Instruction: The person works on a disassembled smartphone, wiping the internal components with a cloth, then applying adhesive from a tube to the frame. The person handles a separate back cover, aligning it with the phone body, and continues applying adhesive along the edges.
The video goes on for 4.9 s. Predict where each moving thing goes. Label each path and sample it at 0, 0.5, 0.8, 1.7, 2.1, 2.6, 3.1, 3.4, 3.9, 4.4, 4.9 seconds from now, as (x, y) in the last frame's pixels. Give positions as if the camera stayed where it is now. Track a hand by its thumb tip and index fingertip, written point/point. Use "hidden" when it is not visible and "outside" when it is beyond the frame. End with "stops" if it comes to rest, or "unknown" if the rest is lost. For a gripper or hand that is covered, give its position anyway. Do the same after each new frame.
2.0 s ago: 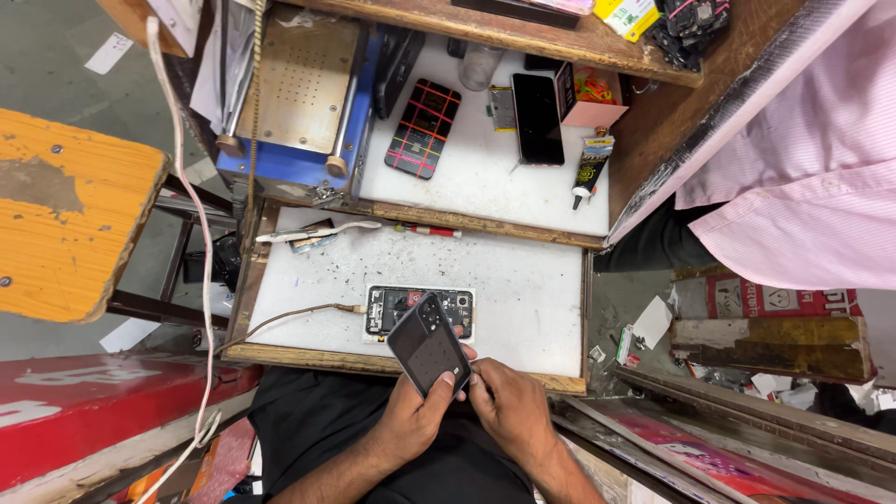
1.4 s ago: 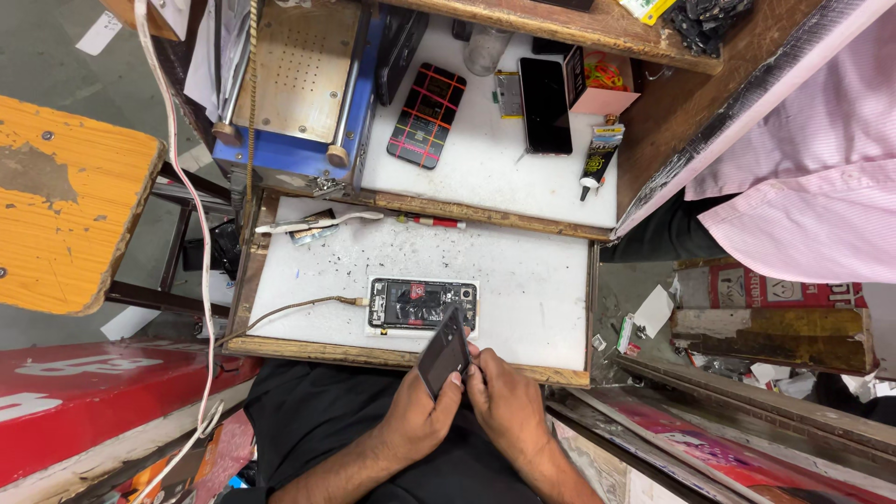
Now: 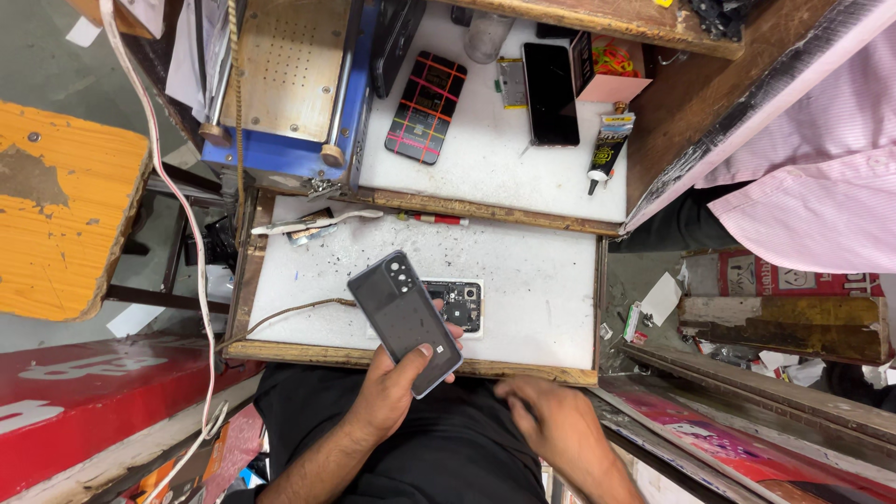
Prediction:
dark grey phone back cover: (405, 323) (440, 341) (449, 340) (452, 336) (453, 329) (470, 330) (465, 343) stops
left hand: (427, 346)/(435, 306) (450, 373)/(461, 369) (456, 375)/(455, 379) (423, 324)/(420, 327) (423, 321)/(422, 311) (436, 323)/(437, 313) (433, 332)/(435, 322) (432, 320)/(429, 323) (433, 318)/(429, 325) (435, 321)/(432, 324) (436, 330)/(430, 327)
right hand: (511, 406)/(506, 392) (478, 345)/(476, 323) (479, 340)/(477, 322) (464, 346)/(463, 349) (464, 341)/(462, 325) (477, 344)/(476, 320) (474, 355)/(472, 334) (466, 361)/(465, 339) (466, 362)/(464, 341) (469, 361)/(467, 343) (472, 358)/(474, 347)

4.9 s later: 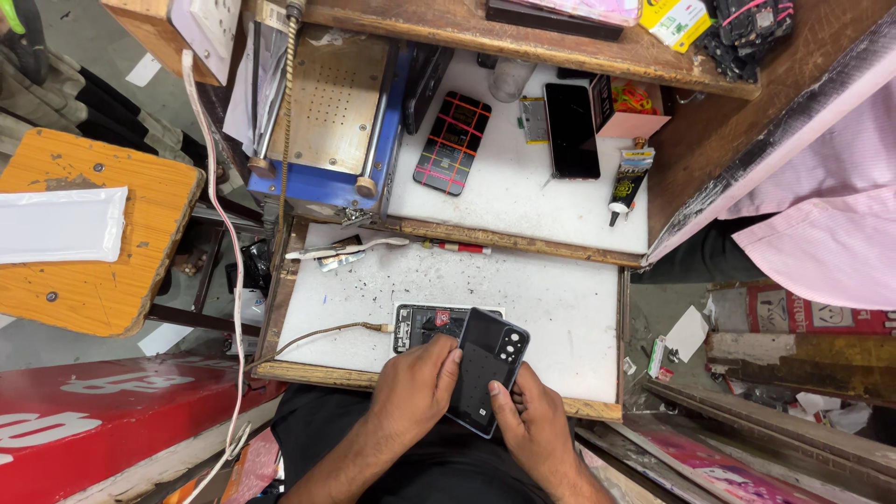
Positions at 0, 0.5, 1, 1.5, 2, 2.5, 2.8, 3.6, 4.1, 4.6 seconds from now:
dark grey phone back cover: (484, 371) (508, 365) (512, 383) (507, 374) (500, 374) (507, 356) (516, 366) stops
white packet containing a black phone back panel: (49, 227) (49, 227) (40, 237) (37, 225) (81, 228) stops
left hand: (459, 354)/(452, 352) (322, 327)/(320, 321) (116, 243)/(101, 239) (18, 293)/(18, 293) (109, 311)/(66, 312) (461, 386)/(465, 372) (469, 391)/(469, 373) (477, 365)/(466, 370) (476, 368)/(468, 366) (472, 366)/(465, 360)
right hand: (494, 384)/(495, 373) (518, 378)/(523, 369) (525, 394)/(525, 373) (518, 382)/(519, 360) (516, 382)/(509, 357) (511, 375)/(507, 352) (507, 385)/(505, 373) (497, 392)/(496, 377) (498, 389)/(499, 375) (496, 385)/(498, 370)

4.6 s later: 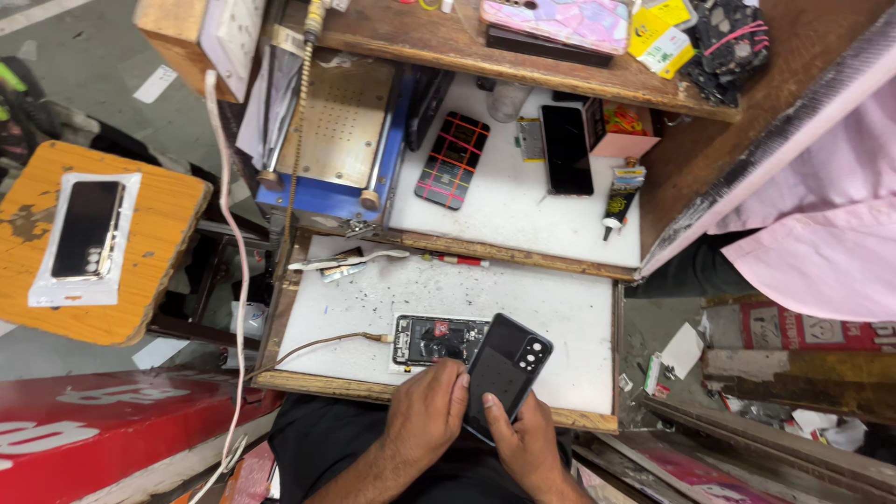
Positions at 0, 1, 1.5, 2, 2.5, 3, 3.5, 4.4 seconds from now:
dark grey phone back cover: (504, 378) (482, 372) (470, 359) (487, 352) (456, 377) (418, 401) (414, 405) (409, 409)
left hand: (466, 379)/(460, 373) (456, 382)/(447, 374) (452, 373)/(442, 364) (420, 365)/(413, 362) (345, 370)/(327, 327) (381, 386)/(431, 345) (379, 401)/(430, 350) (371, 384)/(435, 359)
right hand: (490, 399)/(492, 384) (478, 398)/(486, 379) (468, 384)/(481, 365) (479, 376)/(487, 362) (456, 401)/(451, 378) (448, 415)/(440, 428) (453, 364)/(448, 356) (463, 354)/(457, 341)

